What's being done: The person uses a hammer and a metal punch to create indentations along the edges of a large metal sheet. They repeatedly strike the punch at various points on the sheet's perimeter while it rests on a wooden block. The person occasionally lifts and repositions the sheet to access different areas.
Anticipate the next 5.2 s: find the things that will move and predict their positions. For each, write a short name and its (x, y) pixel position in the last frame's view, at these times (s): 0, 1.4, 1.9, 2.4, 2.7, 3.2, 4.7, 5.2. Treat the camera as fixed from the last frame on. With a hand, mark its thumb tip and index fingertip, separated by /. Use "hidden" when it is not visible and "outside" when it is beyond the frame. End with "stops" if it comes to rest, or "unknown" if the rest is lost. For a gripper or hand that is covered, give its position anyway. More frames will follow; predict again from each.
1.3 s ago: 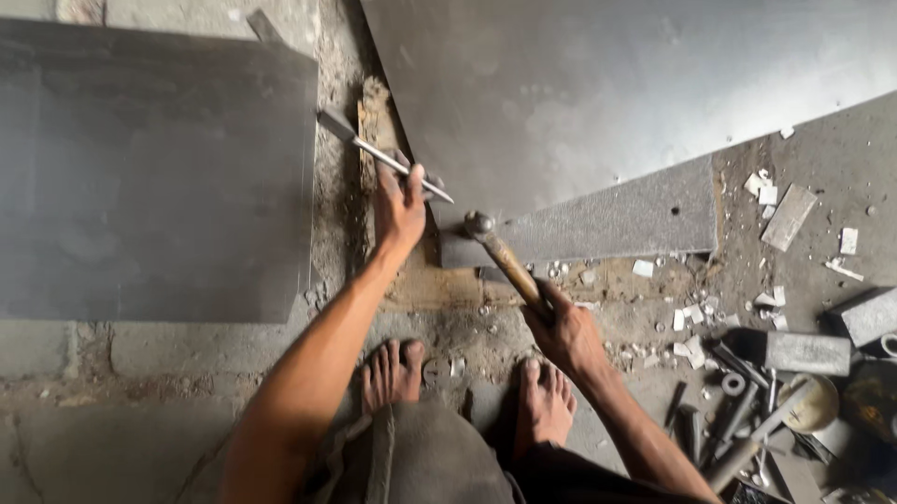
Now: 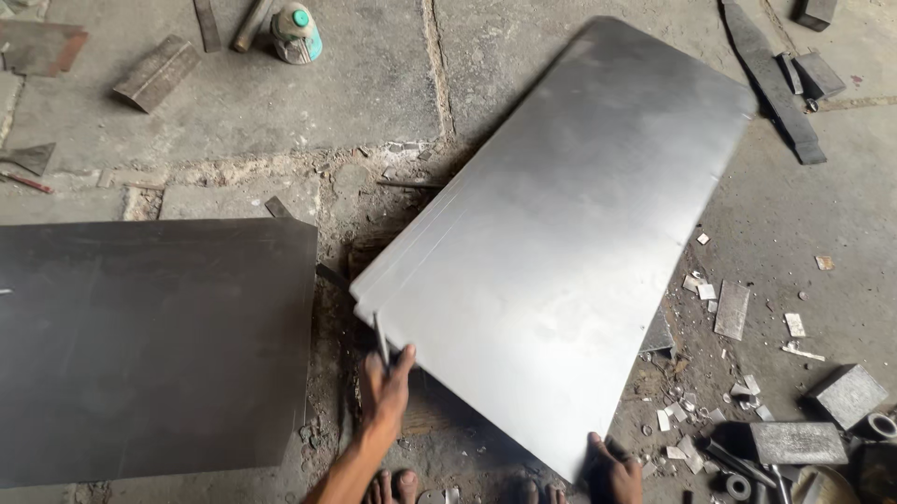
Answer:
ball-peen hammer with wooden handle: (594, 473) (479, 363) (478, 361) (475, 366) (463, 374) (549, 425) (558, 418) (566, 362)
thin steel punch: (383, 344) (398, 313) (395, 308) (402, 309) (406, 316) (417, 301) (418, 315) (484, 329)
large shiny metal sheet with notched corners: (561, 238) (488, 209) (483, 212) (492, 214) (495, 214) (499, 215) (504, 220) (504, 220)
left hand: (410, 347)/(400, 366) (419, 324)/(398, 322) (417, 323)/(400, 322) (417, 323)/(401, 322) (417, 324)/(403, 318) (431, 316)/(415, 315) (425, 310)/(396, 291) (480, 339)/(494, 327)
right hand: (597, 428)/(591, 429) (496, 404)/(504, 364) (495, 404)/(502, 364) (490, 407)/(495, 366) (478, 407)/(481, 364) (552, 472)/(568, 427) (559, 456)/(577, 414) (607, 428)/(620, 429)

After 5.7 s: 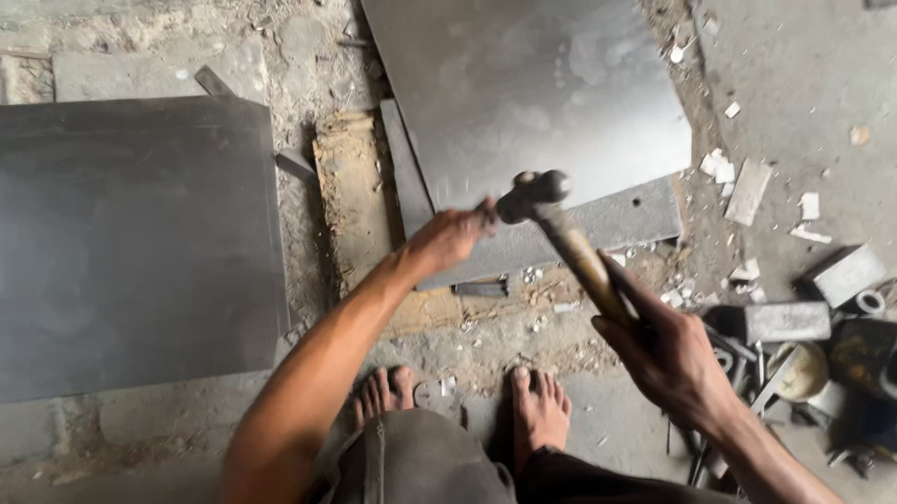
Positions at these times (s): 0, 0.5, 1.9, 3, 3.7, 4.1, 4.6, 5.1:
ball-peen hammer with wooden handle: (586, 266) (622, 315) (552, 314) (561, 318) (601, 267) (644, 303) (510, 263) (558, 299)
thin steel punch: (488, 214) (473, 216) (392, 219) (414, 211) (480, 205) (521, 220) (413, 210) (376, 240)
large shiny metal sheet with notched corners: (521, 77) (521, 77) (506, 97) (502, 96) stops
left hand: (467, 224)/(486, 203) (462, 220)/(475, 217) (418, 223)/(408, 223) (413, 207)/(384, 188) (476, 211)/(486, 210) (512, 237)/(515, 218) (420, 208)/(415, 204) (394, 225)/(386, 225)
right hand: (600, 325)/(616, 267) (605, 351)/(635, 300) (553, 353)/(571, 315) (562, 352)/(579, 311) (617, 328)/(634, 271) (628, 349)/(660, 296) (520, 302)/(530, 259) (556, 333)/(572, 302)

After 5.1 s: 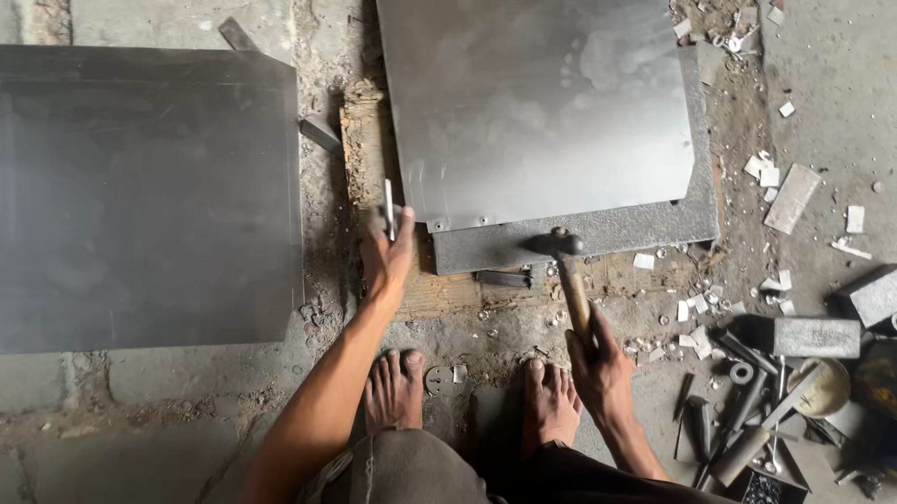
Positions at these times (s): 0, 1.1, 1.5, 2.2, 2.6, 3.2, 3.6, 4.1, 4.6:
ball-peen hammer with wooden handle: (575, 297) (574, 297) (601, 326) (622, 277) (653, 316) (559, 258) (560, 268) (587, 305) (587, 308)
thin steel punch: (390, 224) (345, 195) (432, 199) (516, 208) (488, 223) (481, 154) (421, 202) (346, 222) (287, 206)
large shiny metal sheet with notched corners: (533, 81) (465, 85) (478, 72) (478, 72) (478, 72) (478, 72) (482, 72) (448, 59) (404, 62)
left hand: (409, 209)/(401, 209) (359, 188)/(352, 181) (438, 194)/(415, 174) (500, 212)/(529, 203) (505, 228)/(509, 231) (493, 169)/(486, 147) (445, 207)/(434, 197) (366, 194)/(355, 211) (298, 175)/(300, 191)
right hand: (570, 331)/(590, 300) (571, 334)/(592, 301) (597, 361)/(620, 325) (652, 345)/(663, 302) (644, 360)/(674, 312) (571, 313)/(588, 274) (565, 315)/(581, 284) (583, 345)/(604, 317) (582, 344)/(602, 317)

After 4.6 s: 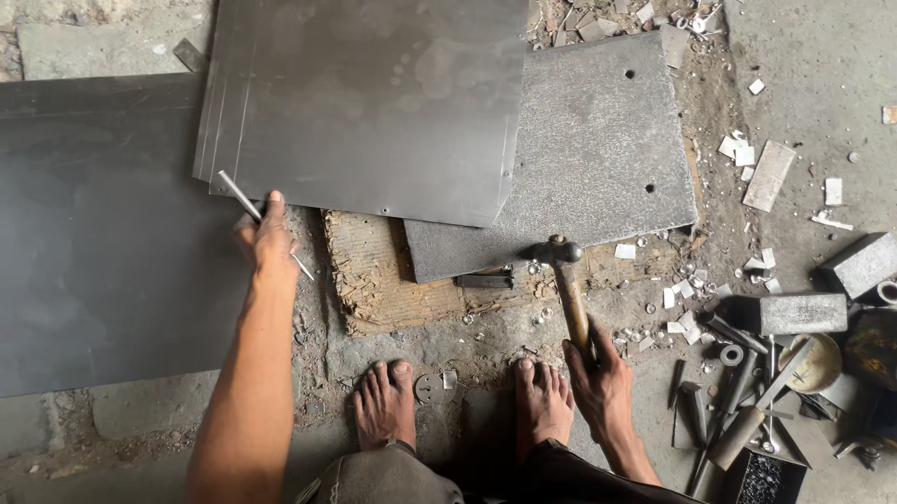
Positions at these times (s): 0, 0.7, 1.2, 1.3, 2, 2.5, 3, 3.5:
ball-peen hammer with wooden handle: (573, 308) (581, 313) (638, 332) (775, 349) (626, 317) (535, 261) (565, 293) (574, 386)
thin steel punch: (265, 224) (379, 202) (419, 203) (465, 201) (479, 250) (452, 160) (377, 167) (253, 227)
large shiny metal sheet with notched corners: (370, 73) (370, 70) (370, 70) (370, 70) (370, 70) (370, 70) (376, 53) outside
left hand: (274, 192)/(277, 208) (378, 196)/(364, 181) (435, 198)/(416, 180) (464, 198)/(468, 192) (506, 248)/(497, 257) (467, 171)/(459, 154) (411, 185)/(398, 177) (271, 194)/(278, 211)
right hand: (570, 346)/(590, 316) (573, 349)/(597, 318) (628, 374)/(648, 336) (693, 389)/(698, 353) (620, 361)/(649, 315) (550, 309)/(563, 274) (563, 336)/(579, 311) (584, 370)/(591, 356)

